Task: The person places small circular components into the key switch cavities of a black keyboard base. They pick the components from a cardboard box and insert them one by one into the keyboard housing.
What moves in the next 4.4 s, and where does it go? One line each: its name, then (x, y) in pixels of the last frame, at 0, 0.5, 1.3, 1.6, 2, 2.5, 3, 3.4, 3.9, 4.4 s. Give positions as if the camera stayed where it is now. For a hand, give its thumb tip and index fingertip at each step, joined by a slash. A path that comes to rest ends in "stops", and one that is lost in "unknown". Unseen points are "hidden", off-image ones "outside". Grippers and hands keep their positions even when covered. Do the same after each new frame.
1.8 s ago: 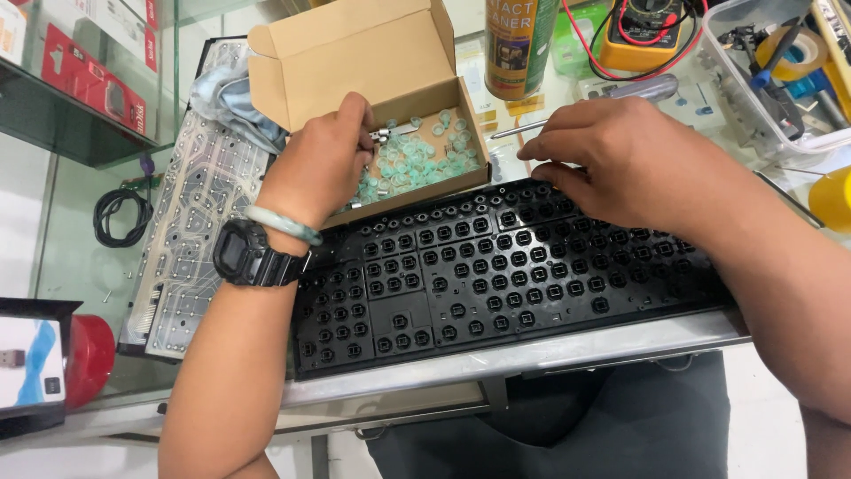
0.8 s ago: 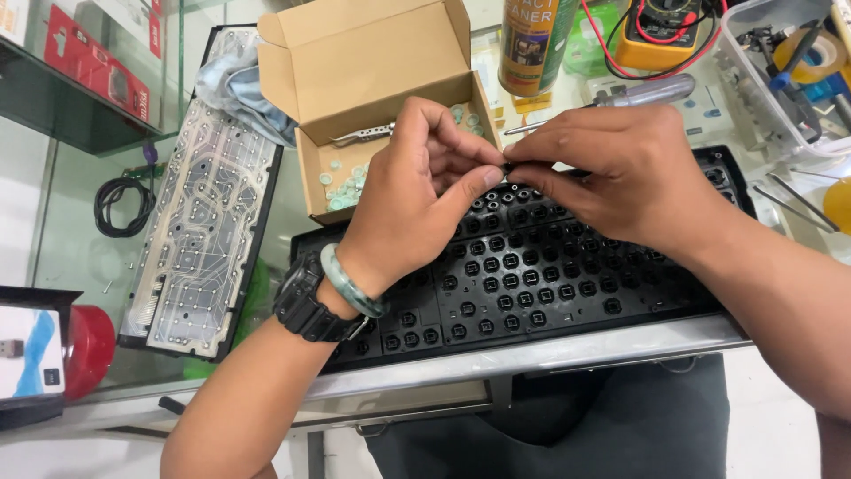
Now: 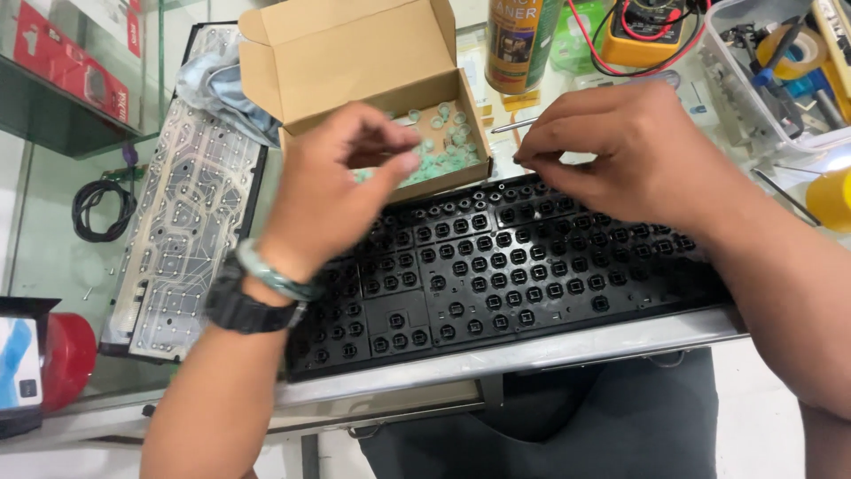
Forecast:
small dark cylindrical key component: (519, 160) (541, 186) (556, 183) (554, 183) (554, 181) hidden hidden hidden hidden hidden
left hand: (416, 160)/(403, 147) (356, 161)/(357, 147) (359, 162)/(360, 145) (359, 162)/(361, 147) (361, 164)/(362, 148) (360, 164)/(362, 150) (354, 151)/(359, 140) (367, 120)/(384, 120) (345, 140)/(388, 121) (367, 121)/(385, 108)
right hand: (523, 157)/(522, 159) (551, 189)/(541, 186) (567, 170)/(548, 167) (566, 179)/(554, 179) (570, 181)/(550, 176) (567, 182)/(550, 174) (557, 178)/(545, 161) (555, 177)/(545, 155) (552, 178)/(543, 159) (550, 171)/(542, 153)

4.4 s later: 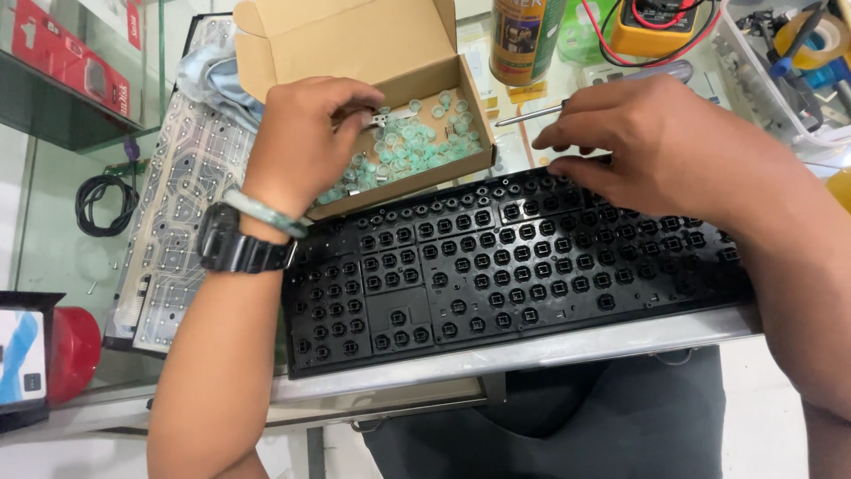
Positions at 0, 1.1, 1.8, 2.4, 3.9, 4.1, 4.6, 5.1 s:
small dark cylindrical key component: hidden (518, 155) (576, 173) (576, 173) hidden hidden hidden hidden
small dark cylindrical key component: hidden hidden hidden hidden hidden hidden (486, 162) (504, 178)
left hand: (368, 114)/(386, 101) (469, 169)/(470, 130) (343, 146)/(343, 127) (360, 149)/(364, 136) (367, 124)/(391, 128) (366, 125)/(380, 136) (480, 175)/(478, 156) (504, 192)/(501, 175)
right hand: (554, 166)/(546, 147) (526, 157)/(520, 153) (593, 171)/(581, 167) (590, 168)/(578, 172) (570, 136)/(556, 116) (568, 137)/(555, 119) (532, 165)/(533, 139) (518, 192)/(512, 179)

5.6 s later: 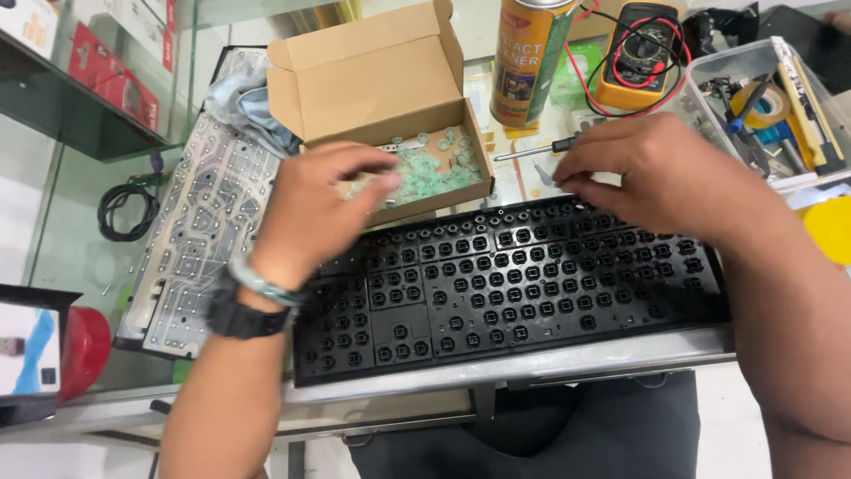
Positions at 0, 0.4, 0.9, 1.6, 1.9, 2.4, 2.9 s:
small dark cylindrical key component: (558, 184) (578, 204) (578, 204) hidden hidden hidden hidden
left hand: (401, 180)/(401, 164) (340, 158)/(339, 143) (343, 154)/(344, 143) (359, 169)/(365, 154) (397, 172)/(408, 167) (428, 196)/(422, 193) (431, 219)/(427, 211)
right hand: (566, 188)/(561, 184) (590, 204)/(579, 204) (592, 202)/(579, 205) (578, 199)/(570, 182) (570, 196)/(561, 178) (554, 214)/(541, 192) (551, 220)/(537, 193)

